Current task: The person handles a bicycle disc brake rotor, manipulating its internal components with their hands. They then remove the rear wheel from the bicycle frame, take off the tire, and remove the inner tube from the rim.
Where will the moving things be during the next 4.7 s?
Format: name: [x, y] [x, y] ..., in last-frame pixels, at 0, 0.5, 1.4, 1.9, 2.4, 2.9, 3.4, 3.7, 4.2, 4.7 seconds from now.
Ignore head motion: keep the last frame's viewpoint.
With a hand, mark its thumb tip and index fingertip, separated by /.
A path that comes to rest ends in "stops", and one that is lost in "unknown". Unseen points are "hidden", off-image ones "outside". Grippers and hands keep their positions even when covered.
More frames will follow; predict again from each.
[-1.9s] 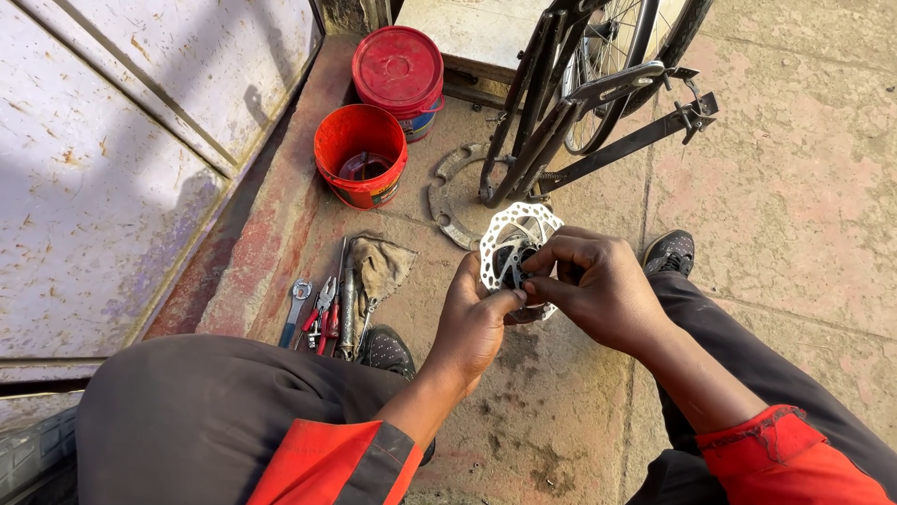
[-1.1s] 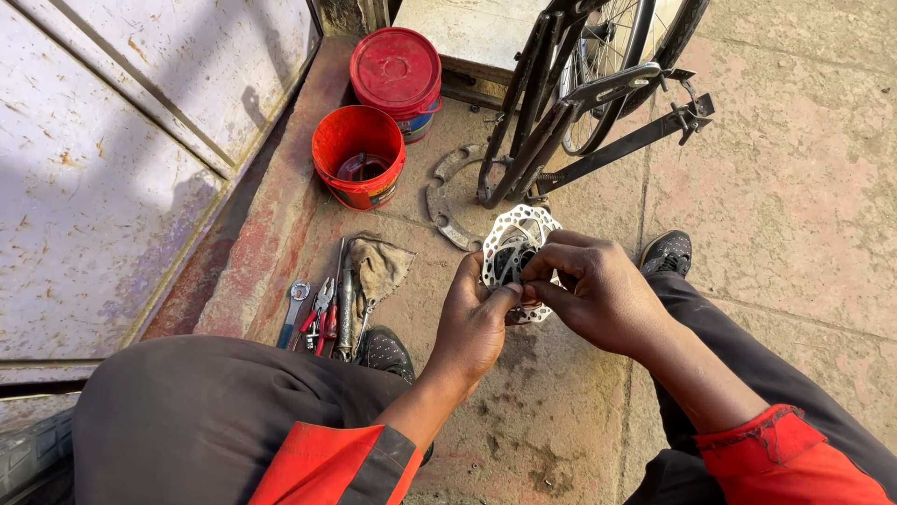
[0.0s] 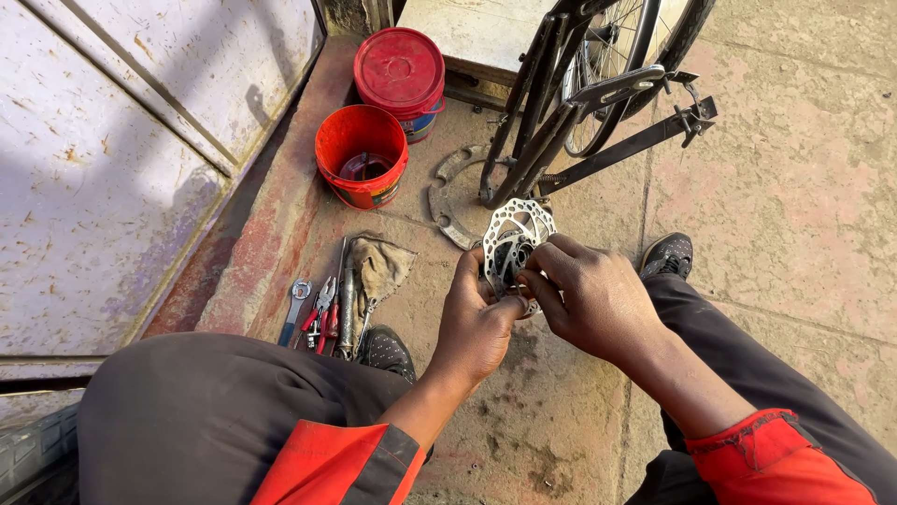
left hand: [522, 300]/[509, 251] [509, 282]/[504, 254] [509, 282]/[506, 246] [510, 284]/[503, 248] [507, 293]/[498, 255] [507, 293]/[500, 255] [513, 294]/[508, 255] stops

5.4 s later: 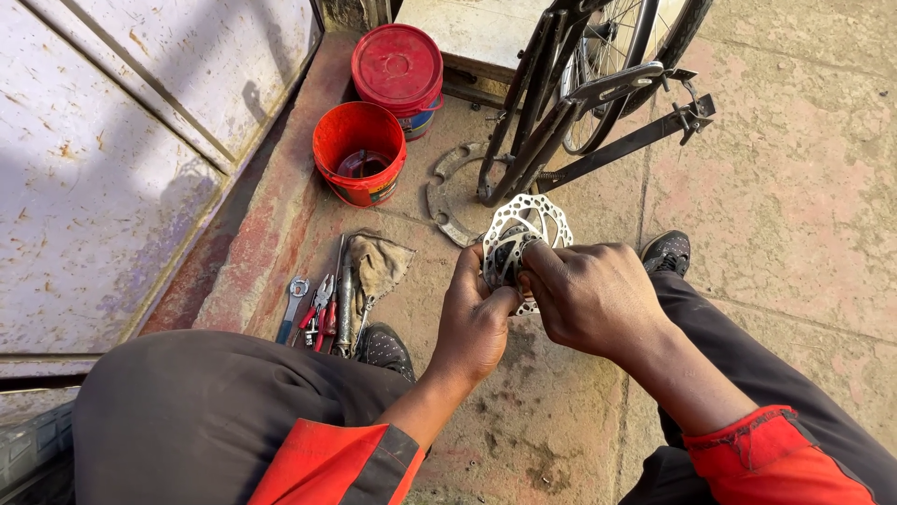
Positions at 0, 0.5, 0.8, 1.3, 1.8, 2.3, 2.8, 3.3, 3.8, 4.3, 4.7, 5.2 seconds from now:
silver disc brake rotor with black hub: [527, 254] [528, 252] [529, 252] [517, 270] [511, 264] [519, 269] stops
left hand: [508, 296]/[509, 257] [509, 297]/[511, 255] [514, 297]/[513, 251] [492, 256]/[485, 273] [476, 251]/[474, 260] [503, 258]/[509, 246] [496, 265]/[508, 255] [495, 265]/[507, 251] [511, 269]/[523, 255] stops
right hand: [527, 272]/[540, 272] [524, 274]/[536, 274] [527, 270]/[541, 279] [602, 238]/[584, 215] [599, 201]/[595, 216] [571, 238]/[554, 211] [541, 260]/[542, 248] [550, 247]/[544, 240] [545, 263]/[540, 256] [543, 261]/[539, 257] [536, 265]/[541, 259] [535, 261]/[545, 259]

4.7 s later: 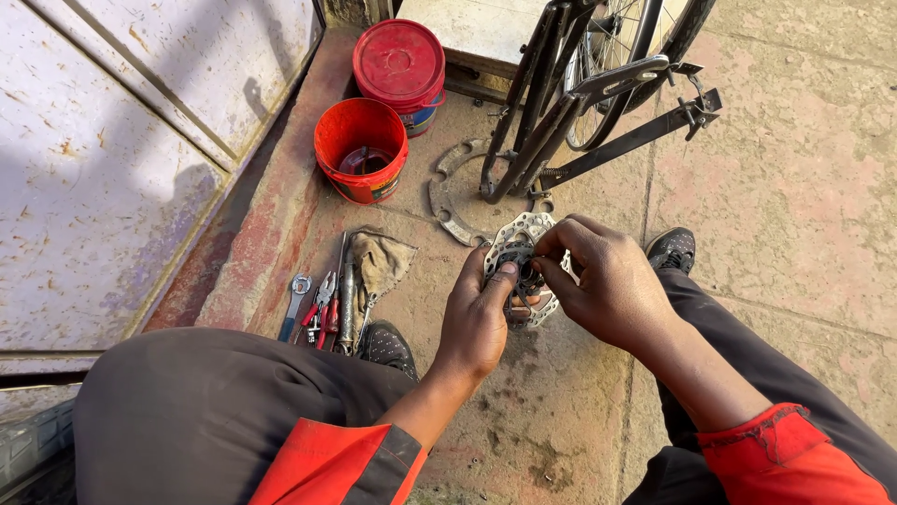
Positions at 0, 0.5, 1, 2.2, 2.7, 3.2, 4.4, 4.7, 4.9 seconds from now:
left hand: [513, 264]/[520, 249] [513, 262]/[521, 247] [513, 263]/[520, 247] [517, 263]/[524, 247] [513, 262]/[522, 246] [515, 263]/[523, 244] [477, 253]/[486, 250] [484, 251]/[495, 246] [489, 253]/[500, 250]
right hand: [538, 261]/[543, 255] [537, 257]/[547, 255] [535, 260]/[553, 263] [538, 265]/[559, 260] [536, 262]/[561, 266] [537, 265]/[553, 251] [612, 259]/[594, 224] [572, 240]/[564, 234] [544, 257]/[548, 257]

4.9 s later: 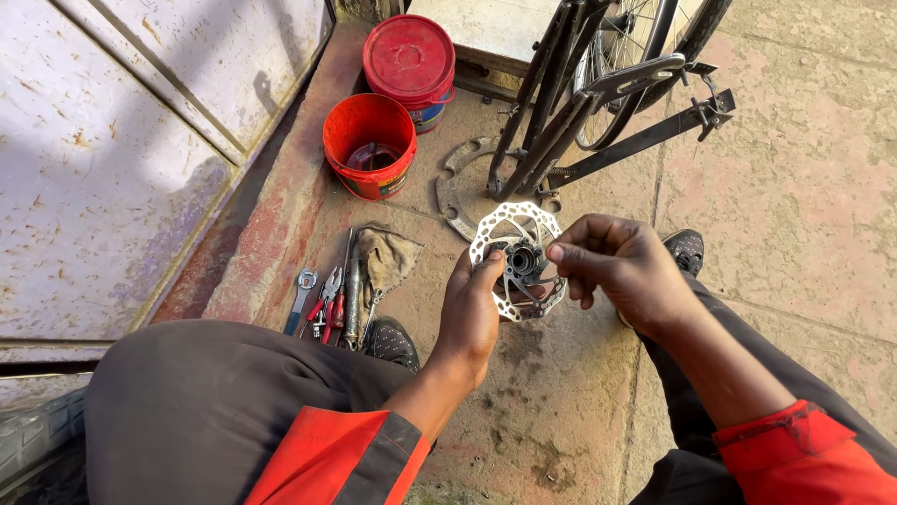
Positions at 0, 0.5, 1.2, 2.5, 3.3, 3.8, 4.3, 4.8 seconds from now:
right hand: [552, 255]/[555, 255] [523, 272]/[522, 274] [523, 274]/[528, 275] [519, 282]/[530, 282] [515, 279]/[531, 280] [513, 282]/[531, 283] [515, 278]/[525, 277] [515, 280]/[526, 278]

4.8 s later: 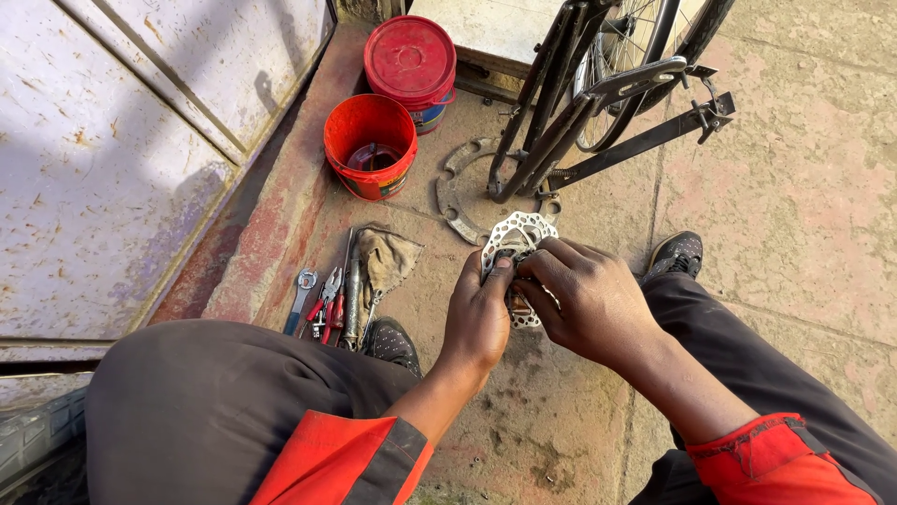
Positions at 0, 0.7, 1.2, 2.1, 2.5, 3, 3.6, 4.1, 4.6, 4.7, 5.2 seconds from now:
left hand: [503, 251]/[520, 251] [507, 256]/[521, 254] [513, 248]/[529, 256] [509, 244]/[527, 255] [509, 249]/[523, 250] [504, 240]/[521, 242] [500, 241]/[514, 229] [495, 243]/[507, 236] [488, 240]/[502, 228] [486, 235]/[504, 229] [500, 238]/[513, 233]
right hand: [517, 282]/[528, 279] [514, 287]/[536, 285] [518, 290]/[534, 289] [518, 287]/[537, 293] [519, 285]/[538, 293] [528, 282]/[545, 283] [516, 289]/[540, 288] [531, 275]/[552, 274] [540, 266]/[553, 260] [539, 260]/[548, 251] [546, 258]/[558, 252]

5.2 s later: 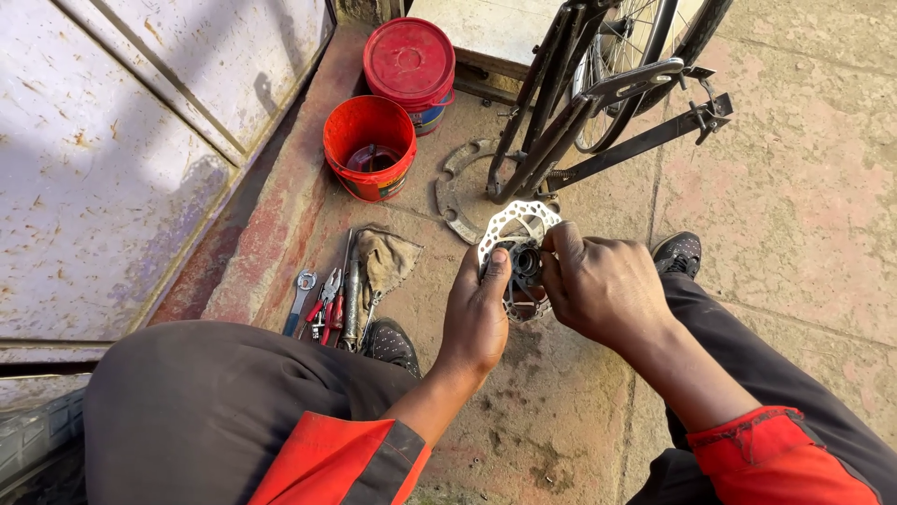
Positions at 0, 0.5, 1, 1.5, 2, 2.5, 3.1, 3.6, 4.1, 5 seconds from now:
silver disc brake rotor with black hub: [521, 260] [526, 264] [528, 268] [528, 268] [527, 267] [537, 262] [534, 257] [522, 254] [533, 252] [323, 243]
left hand: [499, 239]/[512, 234] [510, 246]/[521, 242] [513, 256]/[519, 248] [516, 267]/[524, 251] [511, 266]/[518, 248] [527, 268]/[533, 242] [527, 264]/[532, 236] [494, 246]/[499, 241] [505, 244]/[511, 238] [308, 255]/[296, 235]
right hand: [544, 258]/[556, 252] [543, 254]/[555, 242] [545, 260]/[561, 259] [533, 265]/[552, 265] [535, 269]/[551, 269] [555, 253]/[561, 266] [559, 251]/[569, 245] [550, 265]/[553, 252] [558, 256]/[566, 243] [372, 241]/[365, 229]

